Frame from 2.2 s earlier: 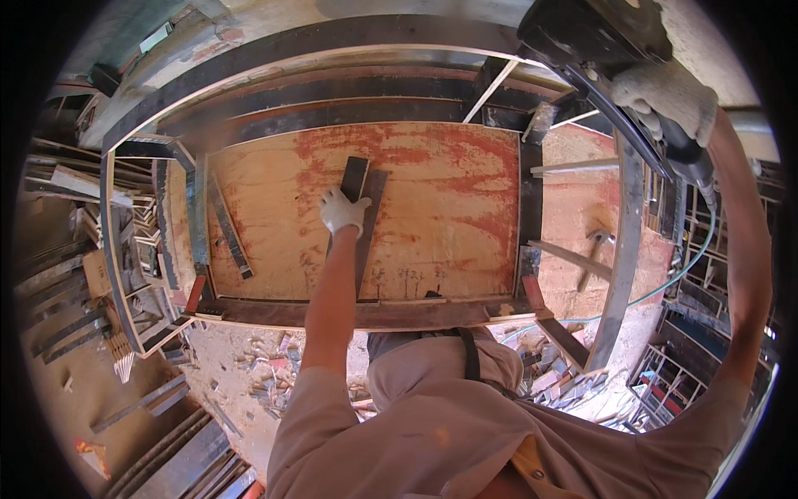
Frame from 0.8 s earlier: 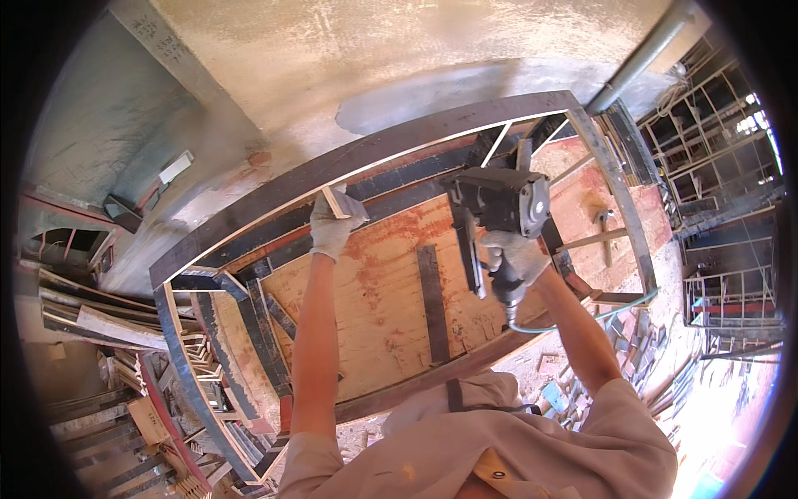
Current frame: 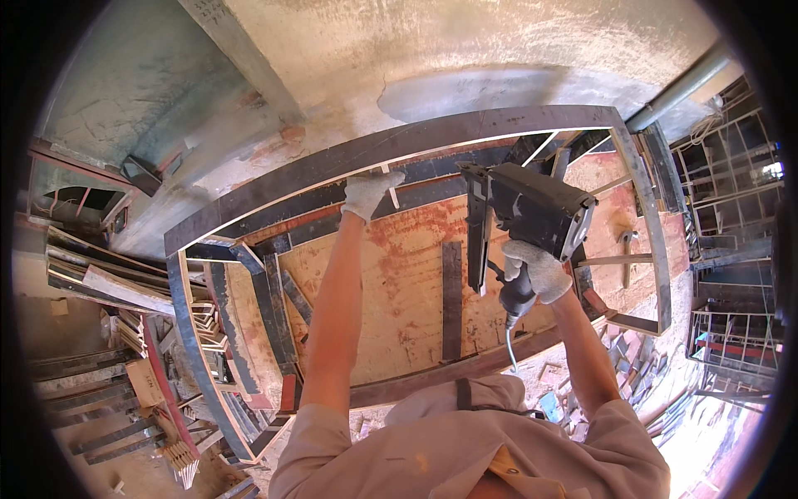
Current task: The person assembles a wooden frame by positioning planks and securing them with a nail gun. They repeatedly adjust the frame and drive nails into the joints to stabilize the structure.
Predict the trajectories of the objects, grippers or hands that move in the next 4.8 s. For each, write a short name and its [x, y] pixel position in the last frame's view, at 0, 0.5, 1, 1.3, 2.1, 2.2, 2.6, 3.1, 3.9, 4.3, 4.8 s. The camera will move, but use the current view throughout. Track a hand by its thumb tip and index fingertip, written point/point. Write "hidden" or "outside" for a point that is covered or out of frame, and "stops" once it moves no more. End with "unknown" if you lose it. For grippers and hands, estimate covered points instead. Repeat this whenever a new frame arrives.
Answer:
black pneumatic nail gun: [526, 225] [504, 156] [463, 131] [453, 114] [441, 112] [441, 112] [446, 113] [462, 159] [435, 157] [472, 225] [367, 256]
short dark wooden plank: [451, 301] [451, 301] [451, 301] [451, 301] [451, 301] [451, 301] [451, 301] [453, 292] [253, 234] [276, 225] [265, 232]
left hand: [399, 172]/[387, 155] [403, 171]/[387, 140] [407, 170]/[389, 134] [407, 170]/[388, 138] [406, 170]/[394, 148] [404, 169]/[394, 155] [399, 181]/[382, 155] [469, 277]/[439, 261] [275, 230]/[259, 214] [290, 224]/[280, 199] [275, 220]/[265, 206]
right hand: [509, 246]/[508, 254] [497, 208]/[499, 214] [466, 171]/[471, 175] [460, 158]/[469, 161] [457, 154]/[458, 152] [457, 152]/[457, 151] [463, 155]/[464, 153] [447, 162]/[449, 159] [437, 196]/[426, 173] [453, 252]/[441, 237] [360, 284]/[365, 292]

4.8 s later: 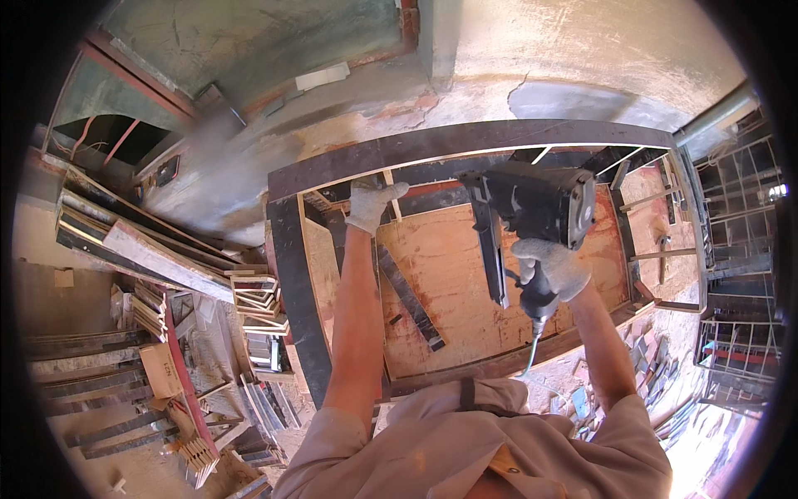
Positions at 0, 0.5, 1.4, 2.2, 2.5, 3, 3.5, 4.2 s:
black pneumatic nail gun: [530, 222] [494, 154] [448, 122] [440, 118] [437, 117] [437, 117] [573, 298] [557, 402]
worn dark wooden slat: [408, 296] [408, 296] [408, 296] [408, 296] [408, 296] [408, 296] [409, 298] [385, 318]
left hand: [403, 184]/[390, 168] [400, 177]/[388, 162] [406, 175]/[397, 161] [411, 177]/[398, 158] [409, 176]/[398, 165] [407, 178]/[398, 162] [424, 282]/[387, 280] [350, 229]/[311, 196]
right hand: [520, 248]/[524, 256] [487, 199]/[493, 209] [460, 161]/[469, 162] [467, 153]/[481, 153] [466, 153]/[480, 154] [464, 155]/[480, 160] [571, 330]/[566, 326] [546, 419]/[548, 414]

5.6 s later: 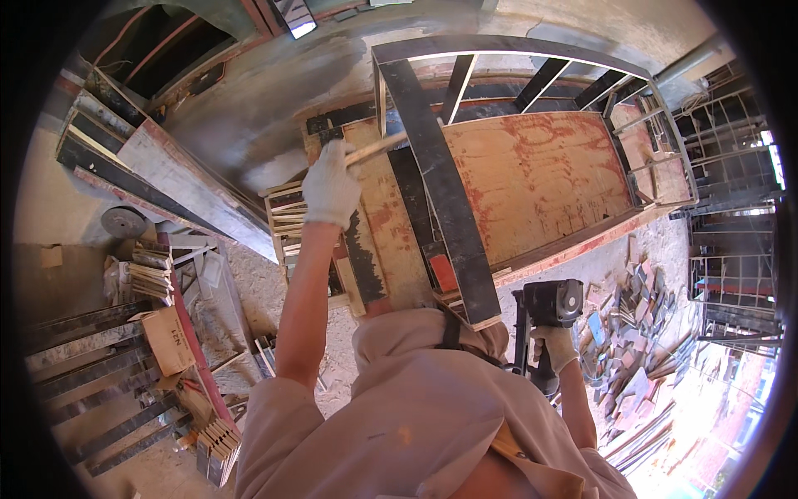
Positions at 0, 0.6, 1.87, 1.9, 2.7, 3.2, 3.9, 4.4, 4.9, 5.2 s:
black pneumatic nail gun: [546, 322] [552, 297] [575, 188] [572, 178] [502, 100] [498, 93] [503, 89] [593, 269] [566, 329] [568, 304]
worn dark wooden slat: [374, 150] [377, 127] [405, 125] [406, 125] [396, 148] [395, 145] [402, 145] stops
worn dark wooden slat: [433, 200] [433, 200] [433, 200] [433, 200] [433, 200] [433, 200] [433, 200] [436, 200] [422, 221] [379, 227]
left hand: [356, 165]/[347, 154] [385, 134]/[376, 119] [434, 127]/[436, 122] [437, 126]/[438, 121] [440, 130]/[443, 126] [436, 127]/[437, 124] [432, 135]/[434, 127] [450, 225]/[428, 199] [415, 248]/[418, 241] [400, 237]/[402, 224]
right hand: [533, 332]/[537, 335] [539, 313]/[548, 320] [570, 230]/[564, 231] [571, 219]/[563, 218] [512, 149]/[513, 151] [513, 146]/[511, 147] [521, 138]/[523, 137] [587, 304]/[579, 304] [555, 355]/[552, 357] [556, 320]/[564, 331]

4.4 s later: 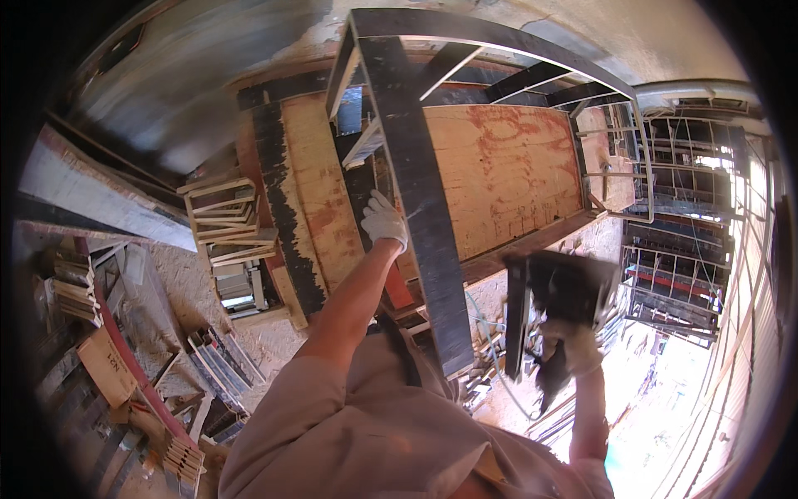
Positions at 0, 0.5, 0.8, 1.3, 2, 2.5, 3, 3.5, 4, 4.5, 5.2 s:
black pneumatic nail gun: [559, 302] [522, 348] [528, 329] [534, 316] [561, 318] [564, 331] [564, 318] [552, 332] [544, 319] [549, 313] [547, 309]
worn dark wooden slat: [384, 193] [373, 226] [334, 257] [388, 252] [396, 244] [409, 237] [412, 267] [410, 274] [413, 277] [413, 274] [408, 268]
left hand: [397, 222]/[374, 192] [361, 256]/[364, 246] [353, 259]/[354, 241] [403, 249]/[403, 242] [408, 242]/[407, 237] [418, 240]/[414, 228] [423, 263]/[433, 251] [428, 282]/[419, 277] [432, 289]/[417, 282] [427, 282]/[422, 279] [402, 247]/[423, 245]
right hand: [549, 336]/[541, 334] [511, 372]/[508, 374] [515, 343]/[523, 353] [520, 346]/[515, 344] [542, 352]/[534, 356] [545, 363]/[536, 368] [548, 357]/[533, 351] [533, 375]/[533, 356] [540, 359]/[536, 336] [555, 342]/[545, 325] [541, 362]/[545, 322]

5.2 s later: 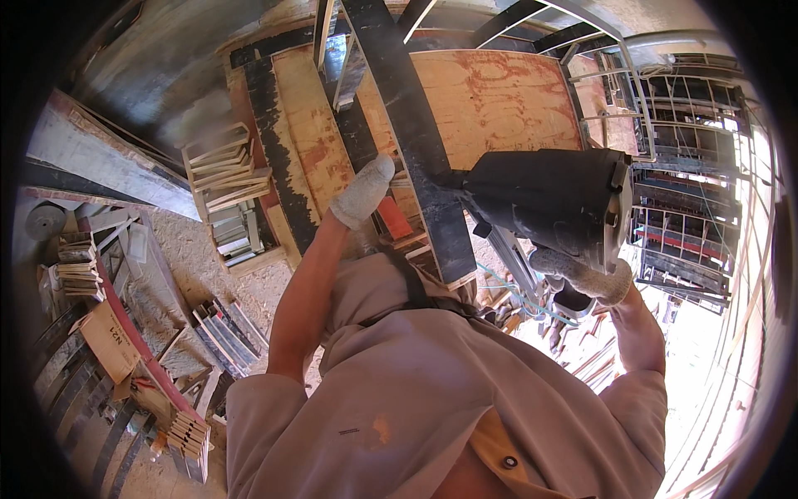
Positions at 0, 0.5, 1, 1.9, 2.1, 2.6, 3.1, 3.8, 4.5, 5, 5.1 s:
black pneumatic nail gun: [549, 212] [547, 211] [606, 239] hidden hidden [627, 249] [611, 137] hidden hidden hidden hidden
large dark wooden frame: [486, 102] [486, 102] [486, 102] [486, 102] [486, 102] [486, 102] [486, 102] [486, 102] [507, 105] [614, 45] [624, 49]
worn dark wooden slat: [397, 178] [395, 179] hidden hidden hidden hidden hidden [391, 196] [391, 196] hidden hidden
left hand: [387, 155]/[412, 161] [389, 154]/[411, 154] [380, 156]/[388, 152] [669, 296]/[669, 295] [671, 286]/[670, 286] [689, 228]/[688, 228] [674, 168]/[672, 168] [515, 214]/[500, 223] [497, 186]/[491, 188] [585, 61]/[566, 39] [617, 67]/[599, 44]
right hand: [551, 275]/[548, 225] [591, 248]/[558, 208] [557, 263]/[559, 237] [543, 320]/[541, 318] [553, 313]/[551, 312] [600, 266]/[598, 266] [597, 147]/[596, 143] [589, 170]/[587, 169] outside [673, 54]/[667, 46] [658, 84]/[656, 80]

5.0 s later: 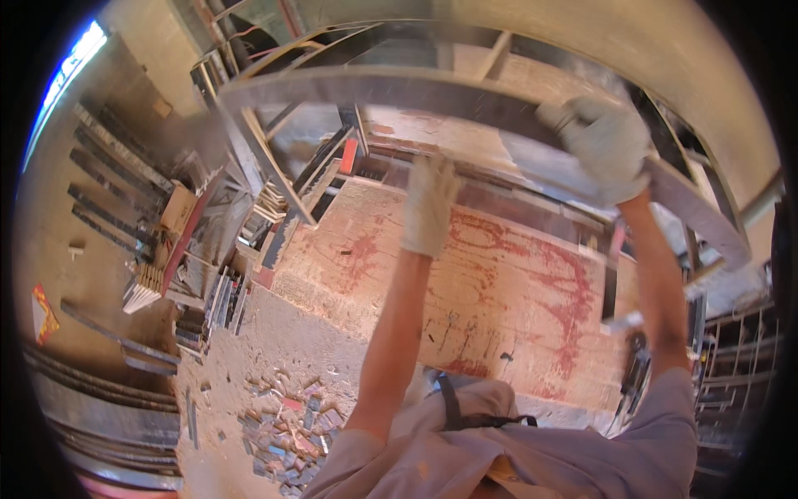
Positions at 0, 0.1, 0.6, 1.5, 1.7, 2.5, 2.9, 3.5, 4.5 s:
black pneumatic nail gun: hidden hidden hidden [635, 364] [635, 364] [635, 356] [632, 360] [700, 381] [697, 360]
large dark wooden frame: [480, 156] [494, 158] [498, 348] [585, 333] [596, 312] [564, 311] [551, 307] stops
left hand: [417, 178]/[430, 165] [392, 161]/[416, 150] [369, 385]/[381, 381] [567, 370]/[569, 348] [585, 343]/[592, 325] [600, 383]/[582, 387] [605, 329]/[592, 333] [624, 333]/[628, 334] [625, 337]/[634, 330]
right hand: [539, 115]/[561, 118] [532, 189]/[546, 189] [547, 462]/[564, 454] [638, 372]/[635, 371] [593, 385]/[604, 381] [620, 361]/[642, 361] [625, 359]/[636, 363] [690, 396]/[683, 400] [683, 382]/[686, 380]

